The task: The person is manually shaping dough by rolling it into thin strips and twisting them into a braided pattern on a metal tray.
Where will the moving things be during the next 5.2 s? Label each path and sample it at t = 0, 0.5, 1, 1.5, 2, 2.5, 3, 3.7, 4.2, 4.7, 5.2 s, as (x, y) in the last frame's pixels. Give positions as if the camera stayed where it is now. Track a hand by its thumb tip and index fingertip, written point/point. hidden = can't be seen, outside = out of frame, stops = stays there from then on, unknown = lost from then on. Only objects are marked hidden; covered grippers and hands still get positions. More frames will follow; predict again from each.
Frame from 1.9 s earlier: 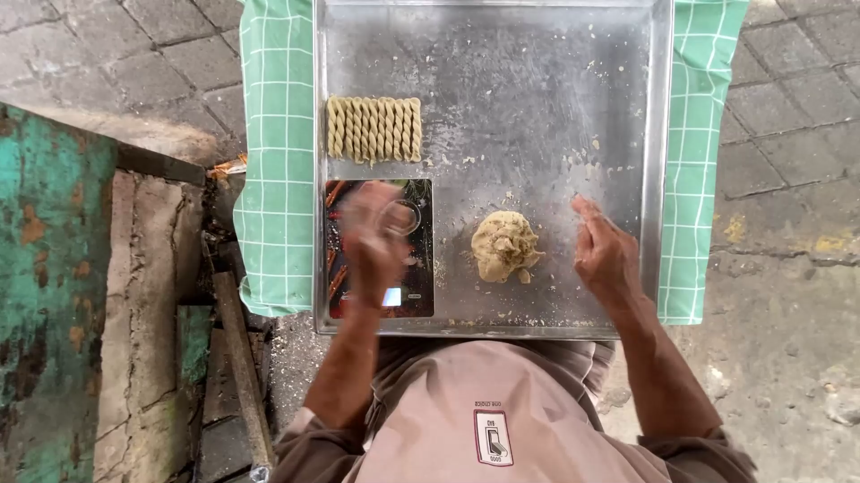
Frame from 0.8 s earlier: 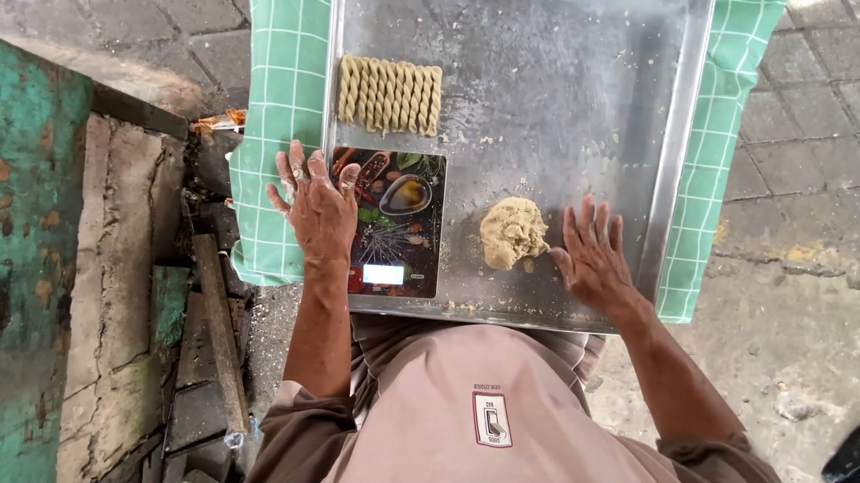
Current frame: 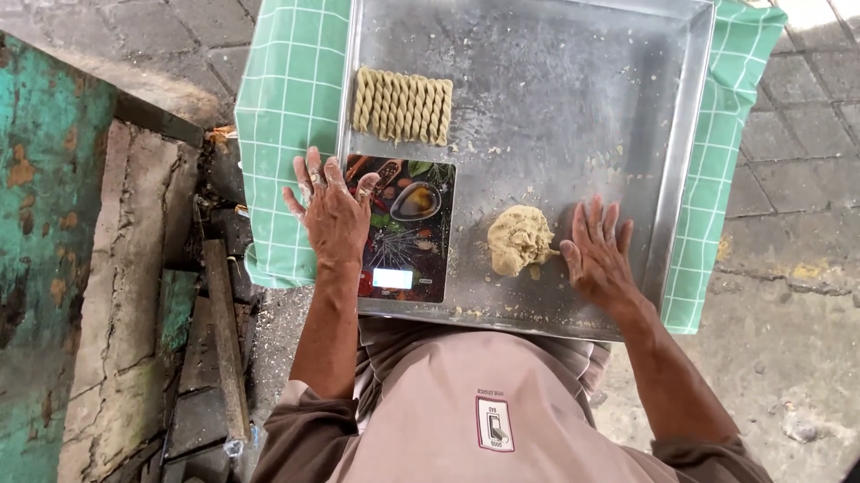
thin dough strip: hidden hidden hidden hidden (581, 190) hidden hidden hidden (599, 179) (589, 167) (578, 156)
right hand: (561, 243)/(578, 205) (571, 142)/(588, 84) (569, 193)/(589, 152) (566, 220)/(579, 183) (577, 149)/(600, 90) (568, 177)/(589, 137) (558, 220)/(570, 179) (562, 213)/(580, 177) (597, 106)/(617, 64) (562, 217)/(584, 175) (566, 113)/(593, 58)

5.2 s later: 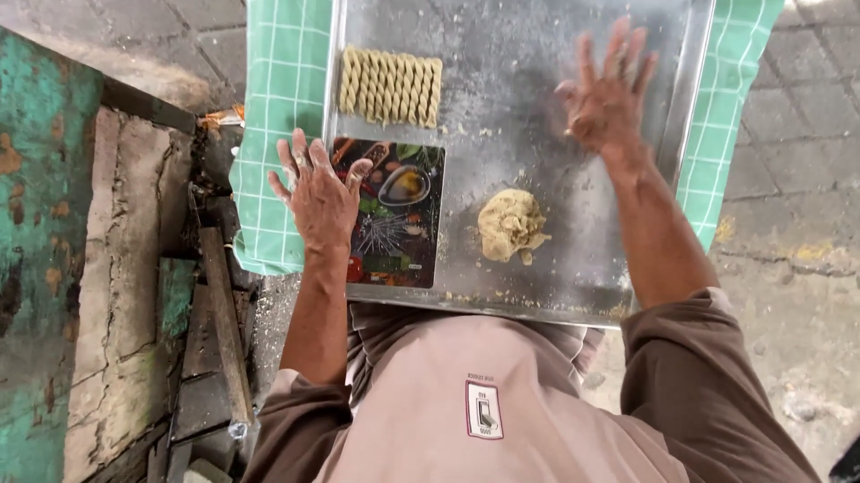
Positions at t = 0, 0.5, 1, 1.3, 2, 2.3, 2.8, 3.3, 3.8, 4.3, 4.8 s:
thin dough strip: (572, 133) (594, 140) (615, 148) (628, 152) (619, 176) (593, 112) (618, 167) (607, 159) (596, 151) (648, 135) (578, 165)
right hand: (559, 88)/(588, 28) (553, 100)/(583, 54) (533, 156)/(549, 110) (545, 98)/(578, 51) (536, 156)/(543, 112) (563, 49)/outside (535, 157)/(552, 110) (568, 98)/(586, 50) (552, 156)/(572, 117) (561, 96)/(581, 52) (586, 145)/(607, 111)

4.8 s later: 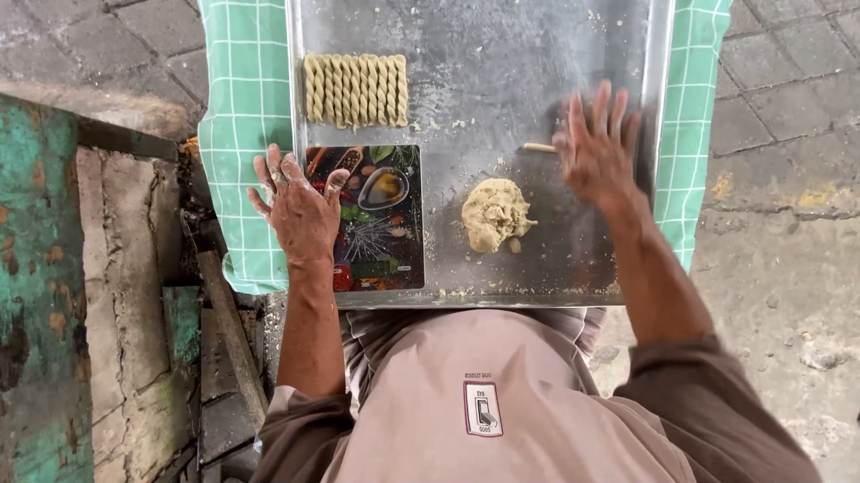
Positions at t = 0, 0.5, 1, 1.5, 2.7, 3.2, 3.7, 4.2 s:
thin dough strip: (554, 149) (573, 119) (548, 112) (594, 137) (570, 104) (564, 104) (559, 105) (558, 80)
right hand: (559, 128)/(577, 90) (520, 83)/(533, 22) (509, 57)/(535, 2) (502, 137)/(514, 87) (622, 104)/(613, 108) (546, 188)/(536, 183) (568, 99)/(572, 57) (545, 43)/(548, 36)

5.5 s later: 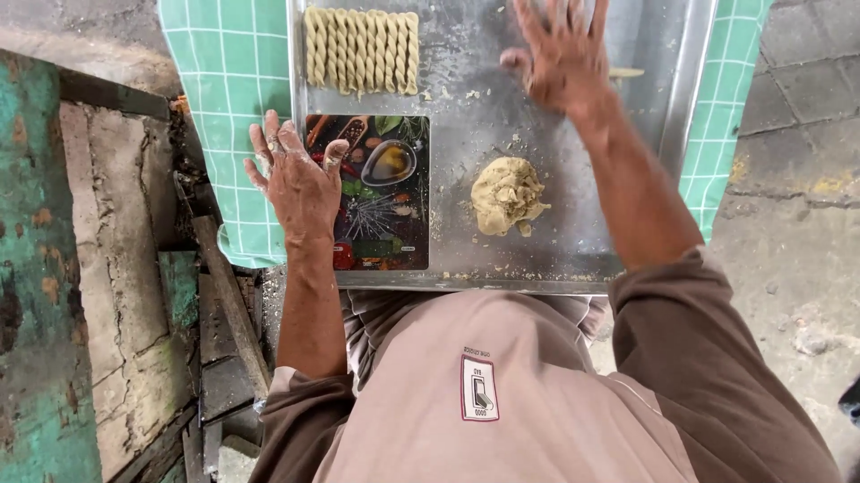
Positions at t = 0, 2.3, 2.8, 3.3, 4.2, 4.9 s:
thin dough strip: (613, 72) (604, 38) (577, 66) (571, 80) (556, 111) (499, 197)
left hand: (343, 144)/(286, 126) (338, 144)/(283, 128) (337, 144)/(283, 127) (331, 144)/(285, 124) (456, 204)/(478, 187) (483, 202)/(493, 193)
right hand: (497, 59)/outside outside (572, 50)/outside unknown

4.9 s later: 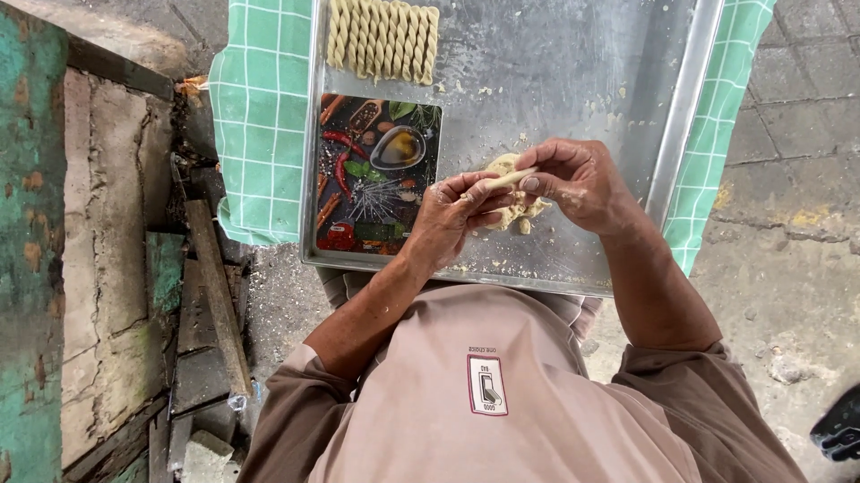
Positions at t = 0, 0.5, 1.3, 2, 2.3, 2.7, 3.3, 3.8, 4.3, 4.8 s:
thin dough strip: (505, 180) (499, 181) (498, 179) (495, 192) (496, 193) (496, 199) (496, 198) (491, 198) (492, 194) (492, 185)
left hand: (490, 182)/(499, 176) (482, 185)/(497, 177) (481, 186)/(485, 190) (470, 181)/(471, 189) (476, 180)/(474, 188) (482, 181)/(479, 191) (481, 180)/(480, 189) (475, 178)/(473, 187) (469, 174)/(468, 184) (468, 170)/(469, 177)
right hand: (521, 182)/(518, 165) (515, 168)/(510, 161) (508, 191)/(507, 184) (496, 218)/(511, 190) (507, 205)/(508, 199) (507, 205)/(514, 202) (508, 208)/(512, 207) (502, 216)/(506, 209) (502, 218)/(511, 200) (522, 185)/(514, 190)

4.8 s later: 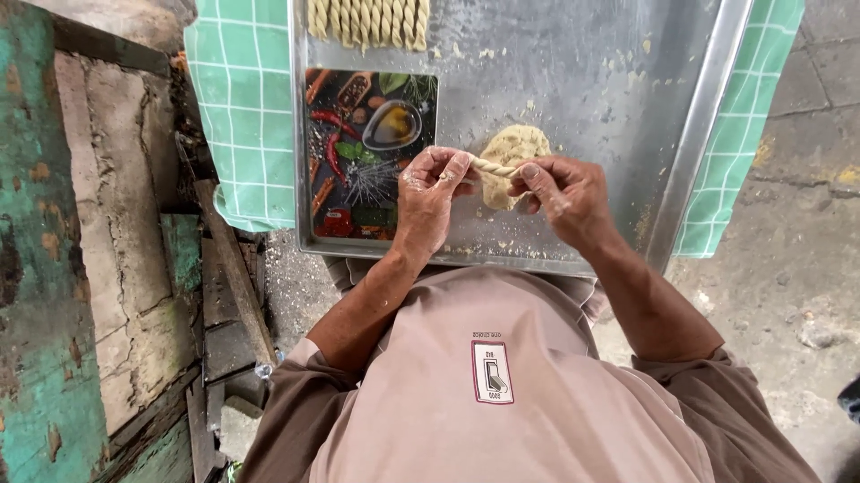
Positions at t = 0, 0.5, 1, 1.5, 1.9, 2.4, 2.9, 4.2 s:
thin dough strip: (492, 168) (482, 92) (442, 3) outside (433, 4) outside outside (430, 14)
left hand: (465, 153)/(466, 160) (456, 117)/(453, 100) (426, 45)/(424, 43) (419, 53)/(423, 50) (425, 58)/(427, 58) (454, 60)/(425, 69) (464, 84)/(426, 62) (416, 150)/(405, 130)
right hand: (525, 166)/(516, 171) (517, 70)/(512, 68) outside outside outside outside (444, 95)/(428, 40) (485, 93)/(466, 84)

